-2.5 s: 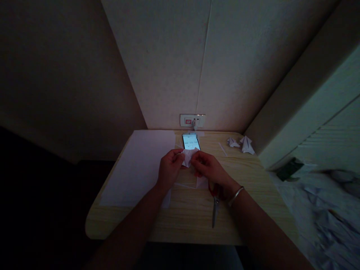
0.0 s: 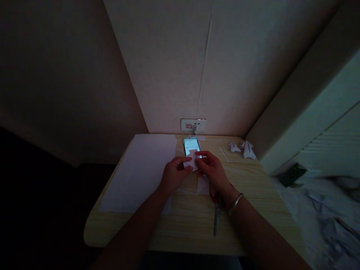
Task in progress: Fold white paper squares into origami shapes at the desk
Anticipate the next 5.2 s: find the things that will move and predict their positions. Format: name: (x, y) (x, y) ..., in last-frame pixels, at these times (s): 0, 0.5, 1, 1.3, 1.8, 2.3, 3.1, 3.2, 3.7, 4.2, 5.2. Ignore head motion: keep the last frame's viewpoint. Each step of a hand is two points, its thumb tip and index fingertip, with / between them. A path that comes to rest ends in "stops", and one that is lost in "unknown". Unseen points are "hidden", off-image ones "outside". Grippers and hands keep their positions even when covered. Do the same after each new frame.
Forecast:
folded white origami paper: (191, 160) (191, 160) (191, 159) (192, 161) (192, 160) (192, 158) (188, 156) (193, 153) (190, 157) (187, 167) (186, 174)
left hand: (192, 167)/(191, 159) (192, 167)/(191, 160) (191, 167)/(192, 159) (192, 167)/(194, 160) (193, 168)/(194, 161) (191, 168)/(193, 159) (189, 162)/(178, 154) (190, 163)/(180, 152) (185, 162)/(182, 159) (185, 158)/(182, 155) (187, 158)/(189, 161)
right hand: (196, 160)/(195, 155) (195, 160)/(194, 155) (195, 161)/(195, 154) (196, 162)/(196, 154) (196, 161)/(196, 154) (196, 161)/(197, 145) (190, 166)/(196, 144) (192, 165)/(200, 142) (198, 160)/(198, 147) (195, 166)/(188, 159) (193, 169)/(194, 168)

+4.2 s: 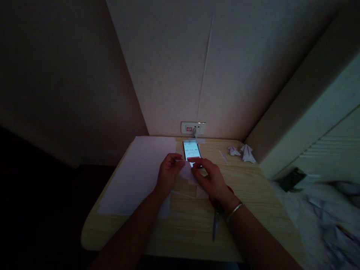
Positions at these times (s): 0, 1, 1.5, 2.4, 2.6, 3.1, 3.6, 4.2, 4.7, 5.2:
folded white origami paper: (187, 170) (185, 177) (187, 178) (188, 176) (188, 177) (189, 179) (187, 176) (187, 179) stops
left hand: (184, 161)/(181, 158) (187, 161)/(189, 164) (188, 163)/(191, 164) (188, 162)/(188, 163) (190, 163)/(190, 164) (190, 164)/(191, 165) (188, 161)/(189, 164) (189, 163)/(190, 166) (190, 164)/(191, 168) (190, 163)/(192, 169)
right hand: (195, 169)/(188, 162) (192, 172)/(194, 171) (194, 169)/(198, 170) (195, 167)/(193, 165) (194, 168)/(195, 169) (193, 166)/(196, 171) (192, 167)/(194, 165) (193, 168)/(196, 169) (195, 170)/(197, 172) (194, 168)/(195, 175)

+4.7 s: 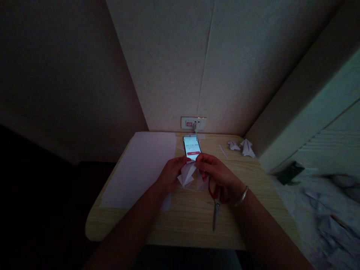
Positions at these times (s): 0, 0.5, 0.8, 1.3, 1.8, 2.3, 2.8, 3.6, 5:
folded white origami paper: (187, 174) (187, 174) (189, 174) (188, 174) (189, 175) (189, 175) (190, 172) (190, 167) (191, 153)
left hand: (190, 158)/(192, 163) (190, 157)/(193, 163) (191, 157)/(192, 161) (190, 158)/(190, 161) (191, 159)/(191, 161) (192, 159)/(191, 162) (191, 159)/(191, 162) (189, 158)/(186, 154) (188, 165)/(190, 158)
right hand: (196, 164)/(198, 166) (194, 162)/(196, 169) (194, 163)/(198, 168) (195, 164)/(196, 167) (195, 165)/(197, 168) (195, 165)/(196, 167) (193, 163)/(197, 165) (194, 161)/(195, 165) (198, 166)/(194, 158)

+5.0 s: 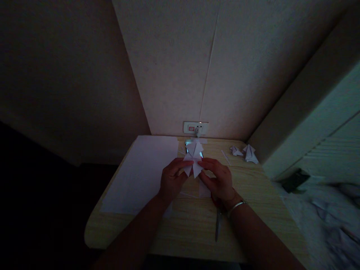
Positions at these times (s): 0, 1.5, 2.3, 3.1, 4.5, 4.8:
folded white origami paper: (193, 158) (190, 154) (189, 161) (194, 167) (191, 153) (193, 155)
left hand: (190, 171)/(193, 164) (191, 166)/(193, 162) (187, 163)/(185, 158) (193, 165)/(190, 162) (189, 164)/(187, 159) (193, 168)/(190, 163)
right hand: (201, 172)/(197, 164) (201, 165)/(196, 174) (208, 164)/(201, 161) (203, 168)/(198, 170) (200, 169)/(203, 163) (199, 170)/(194, 168)

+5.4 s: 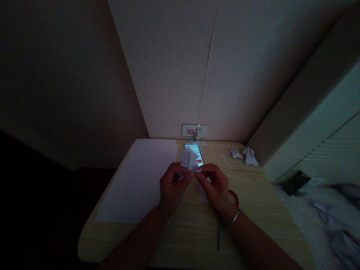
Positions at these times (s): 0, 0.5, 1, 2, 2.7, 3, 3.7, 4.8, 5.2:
folded white origami paper: (190, 162) (189, 161) (188, 162) (186, 162) (185, 161) (184, 161) (194, 155) (190, 156) (190, 158)
left hand: (191, 174)/(187, 173) (191, 172)/(186, 167) (192, 172)/(185, 168) (191, 172)/(184, 169) (190, 170)/(182, 169) (189, 170)/(181, 168) (191, 172)/(183, 168) (183, 165)/(177, 165) (184, 165)/(179, 164)
right hand: (196, 175)/(199, 173) (197, 173)/(199, 171) (196, 171)/(198, 174) (195, 172)/(199, 173) (194, 173)/(196, 164) (192, 173)/(192, 177) (199, 168)/(199, 171) (196, 169)/(196, 171) (196, 169)/(196, 165)

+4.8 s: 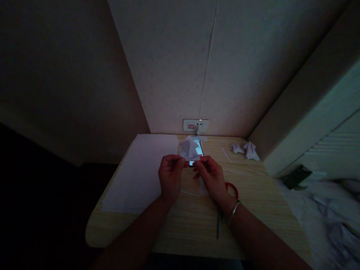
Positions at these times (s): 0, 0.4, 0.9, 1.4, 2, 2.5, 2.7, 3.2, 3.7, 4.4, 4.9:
folded white origami paper: (190, 150) (190, 151) (193, 152) (192, 152) (193, 152) (193, 154) (192, 155) (191, 156) (189, 156) (188, 154) (187, 159)
left hand: (183, 159)/(178, 158) (184, 159)/(179, 158) (189, 163)/(183, 162) (187, 161)/(180, 161) (189, 161)/(182, 157) (190, 162)/(184, 160) (190, 163)/(184, 160) (191, 164)/(183, 160) (190, 164)/(181, 160) (188, 159)/(187, 157) (192, 161)/(192, 160)
right hand: (196, 163)/(196, 164) (196, 162)/(196, 159) (198, 161)/(197, 162) (197, 162)/(196, 163) (196, 162)/(196, 163) (197, 161)/(196, 164) (196, 162)/(196, 167) (194, 165)/(195, 164) (195, 165)/(195, 167) (201, 159)/(203, 148) (197, 163)/(198, 159)

